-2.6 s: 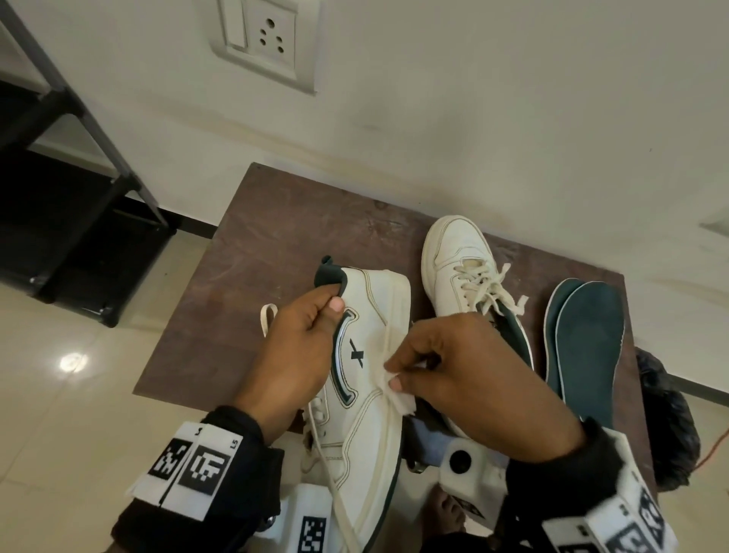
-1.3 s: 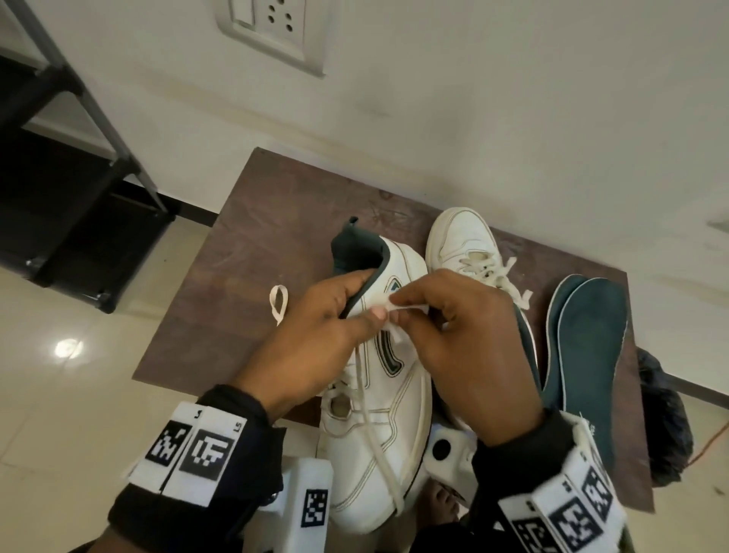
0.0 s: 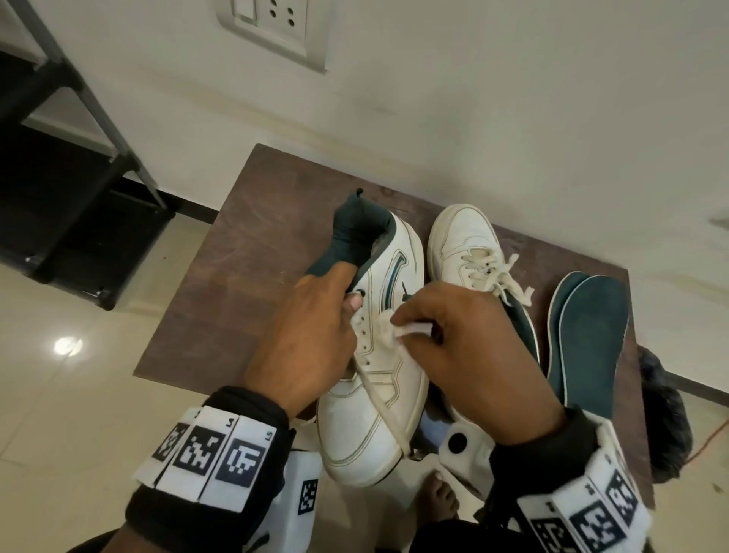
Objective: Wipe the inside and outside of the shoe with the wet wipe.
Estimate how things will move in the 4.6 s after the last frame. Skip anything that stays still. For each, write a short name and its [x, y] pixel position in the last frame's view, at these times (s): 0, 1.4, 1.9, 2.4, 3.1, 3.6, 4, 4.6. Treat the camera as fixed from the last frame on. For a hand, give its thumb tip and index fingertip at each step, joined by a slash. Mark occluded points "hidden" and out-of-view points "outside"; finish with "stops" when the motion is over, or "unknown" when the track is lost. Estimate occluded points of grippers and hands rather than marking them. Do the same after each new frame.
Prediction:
white sneaker with green lining: [370, 336] [367, 320] [370, 321] [371, 318] [367, 304] [385, 294] [373, 295] [376, 295]
white wet wipe: [399, 327] [407, 311] [400, 314] [397, 320] [413, 319] [413, 313] [401, 365] [397, 374]
left hand: [357, 288]/[356, 298] [365, 276]/[360, 257] [386, 285]/[369, 263] [384, 278]/[368, 250] [356, 261]/[338, 245] [395, 303]/[378, 243] [374, 318]/[372, 243] [364, 348]/[379, 244]
right hand: [403, 331]/[390, 325] [409, 315]/[398, 299] [403, 327]/[395, 313] [400, 327]/[390, 322] [416, 322]/[411, 311] [420, 323]/[407, 315] [400, 364]/[383, 354] [407, 369]/[390, 363]

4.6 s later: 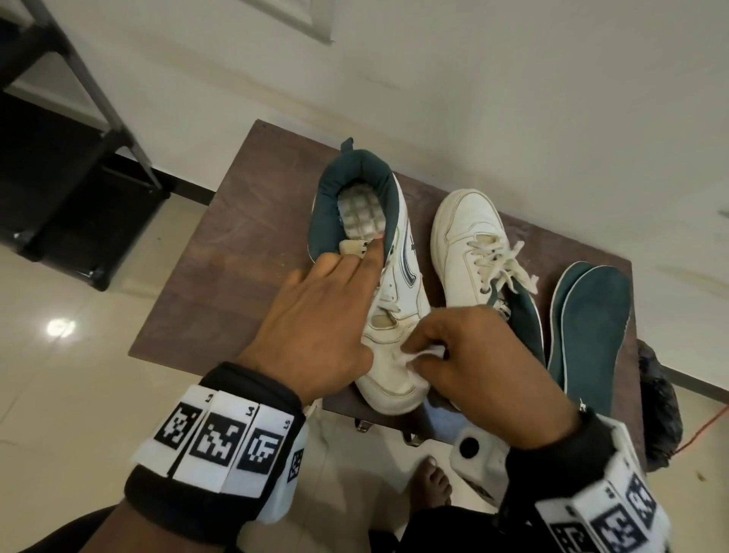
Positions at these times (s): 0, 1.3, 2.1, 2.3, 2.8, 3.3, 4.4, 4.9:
white sneaker with green lining: [382, 279] [349, 279] [346, 276] [346, 275] [339, 300] [339, 313] [332, 306] [332, 311]
white wet wipe: [401, 360] [429, 353] [437, 347] [429, 386] [432, 379] [454, 350] [374, 349] [396, 299]
left hand: [367, 333]/[386, 227] [367, 337]/[341, 278] [375, 332]/[342, 270] [381, 327]/[337, 280] [385, 337]/[330, 289] [389, 354]/[364, 302] [375, 350]/[374, 308] [372, 353]/[383, 304]
right hand: [411, 356]/[394, 349] [434, 357]/[428, 349] [445, 347]/[433, 339] [435, 383]/[426, 383] [436, 380]/[425, 376] [447, 350]/[444, 350] [382, 350]/[370, 337] [394, 308]/[388, 292]

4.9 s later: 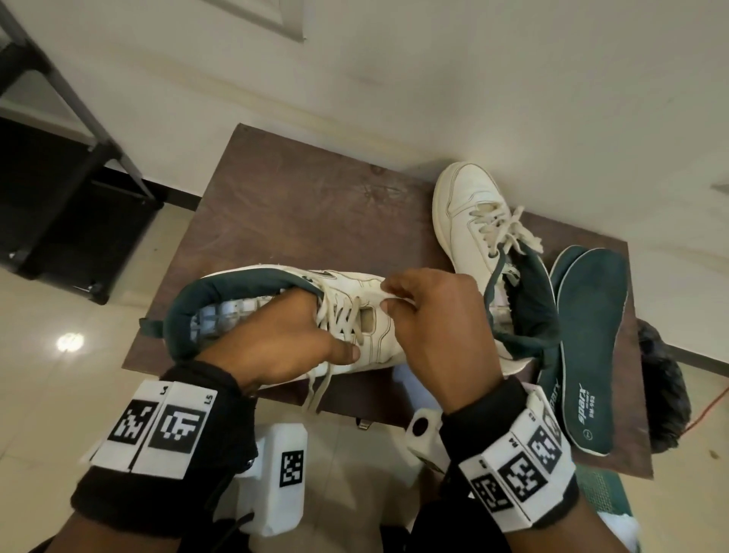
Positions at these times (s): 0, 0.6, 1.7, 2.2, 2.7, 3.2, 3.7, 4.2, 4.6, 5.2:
white sneaker with green lining: [321, 310] [327, 307] [328, 308] [329, 307] [324, 306] [325, 309] [328, 316] [346, 294] [343, 294] [336, 281]
white wet wipe: [385, 294] [376, 286] [406, 308] [422, 329] [417, 351] [390, 346] [379, 356] [421, 309] [392, 312] [393, 287]
left hand: [363, 350]/[372, 300] [365, 352]/[370, 312] [363, 346]/[360, 311] [361, 341]/[361, 308] [359, 341]/[364, 307] [362, 348]/[364, 306] [313, 354]/[323, 338] [358, 313]/[364, 274] [367, 315]/[366, 276] [354, 300]/[359, 260]
right hand: [383, 304]/[377, 288] [386, 282]/[374, 281] [422, 301]/[412, 307] [433, 315]/[424, 319] [433, 329]/[427, 335] [392, 337]/[388, 335] [385, 330]/[376, 335] [434, 299]/[424, 300] [405, 293]/[398, 297] [412, 274]/[412, 247]

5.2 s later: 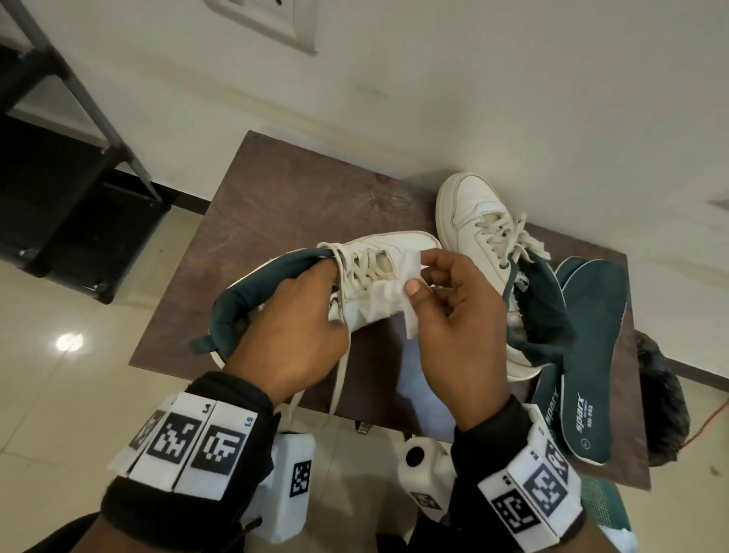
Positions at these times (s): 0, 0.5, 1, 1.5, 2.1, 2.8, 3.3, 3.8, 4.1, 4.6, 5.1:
white sneaker with green lining: [339, 285] [334, 245] [304, 263] stops
white sneaker with green lining: [507, 268] [507, 268] [507, 265] [520, 276] [469, 282] [466, 278] stops
white wet wipe: [396, 292] [471, 268] [597, 258] [635, 258] [490, 294] [477, 285] [461, 316] [463, 318] [461, 319] [453, 333] [463, 309]
left hand: [358, 304]/[363, 265] [368, 274]/[344, 230] [531, 392]/[555, 360] [537, 349]/[508, 352] [415, 337]/[445, 306] [437, 294]/[437, 287] [432, 291]/[432, 278] [429, 289]/[432, 280] [428, 290]/[435, 284] [427, 290]/[442, 280] [429, 288]/[444, 268]
right hand: [415, 280]/[416, 253] [466, 275]/[478, 243] [596, 257]/[599, 254] [649, 251]/[634, 259] [495, 295]/[482, 282] [489, 291]/[483, 281] [479, 318]/[465, 305] [477, 320]/[467, 311] [474, 330]/[464, 320] [467, 351]/[450, 346] [477, 319]/[470, 311]

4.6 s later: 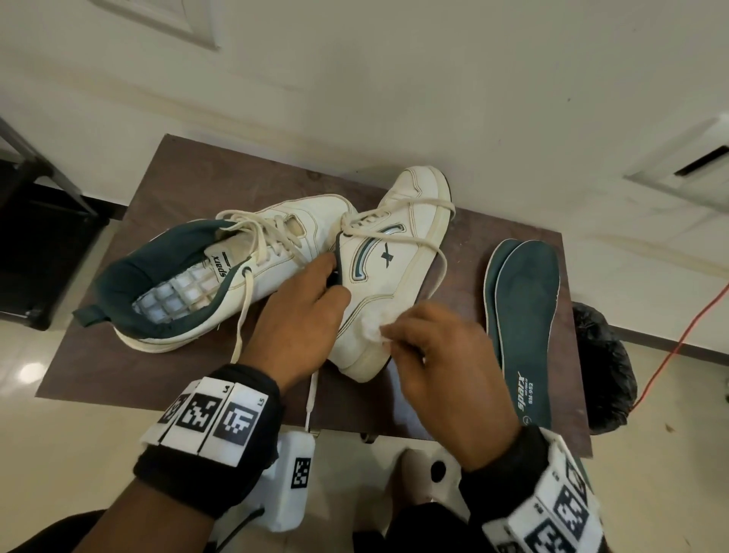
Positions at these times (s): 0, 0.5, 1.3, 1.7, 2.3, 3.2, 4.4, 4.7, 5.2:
white sneaker with green lining: [387, 271] [386, 269] [380, 309] [379, 314] [387, 338] [389, 322] [395, 321] [390, 320] [399, 323]
white wet wipe: [378, 327] [388, 302] [428, 280] [451, 275] [414, 237] [509, 257] [475, 232] [473, 226] [470, 228]
left hand: [346, 286]/[364, 274] [348, 284]/[366, 262] [337, 308]/[342, 310] [336, 310]/[342, 313] [357, 322]/[356, 329] [349, 306]/[344, 313] [362, 305]/[365, 308] [356, 303]/[358, 302] [359, 306]/[357, 296]
right hand: [392, 344]/[375, 341] [402, 311]/[395, 304] [446, 275]/[438, 265] [465, 274]/[459, 272] [429, 251]/[426, 217] [512, 260]/[503, 247] [491, 243]/[483, 262] [490, 237]/[488, 257] [490, 238]/[476, 239]

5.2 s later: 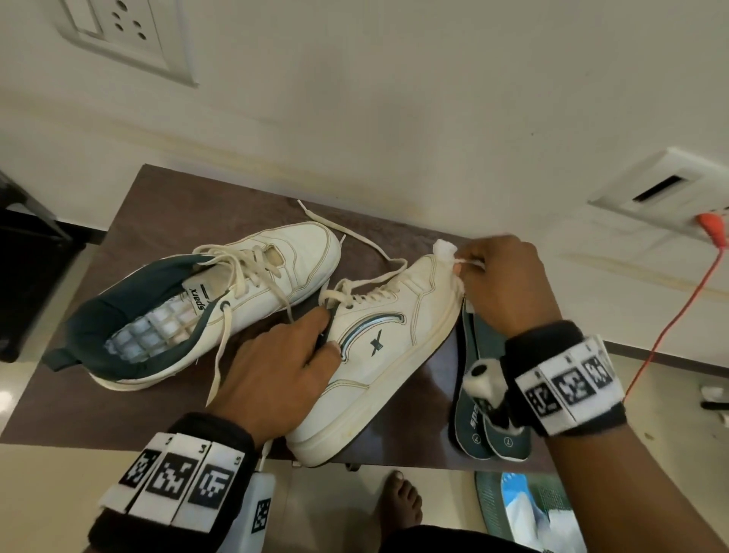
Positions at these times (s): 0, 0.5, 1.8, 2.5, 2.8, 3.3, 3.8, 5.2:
white sneaker with green lining: [378, 351] [387, 359] [393, 365] [391, 363] [383, 338] [408, 315] [402, 337] [404, 306]
white wet wipe: [447, 253] [438, 271] [398, 304] [388, 304] [347, 316] [357, 321] [396, 302] [365, 395]
left hand: [338, 338]/[337, 324] [354, 342]/[351, 332] [376, 363]/[374, 354] [364, 357]/[360, 357] [356, 342]/[370, 314] [359, 353]/[388, 318] [374, 397]/[396, 362] [347, 382]/[392, 336]
right hand: [466, 263]/[452, 264] [454, 276]/[441, 269] [424, 309]/[411, 307] [423, 322]/[408, 314] [368, 353]/[357, 355] [368, 353]/[363, 335] [436, 313]/[415, 286] [361, 405]/[348, 392]

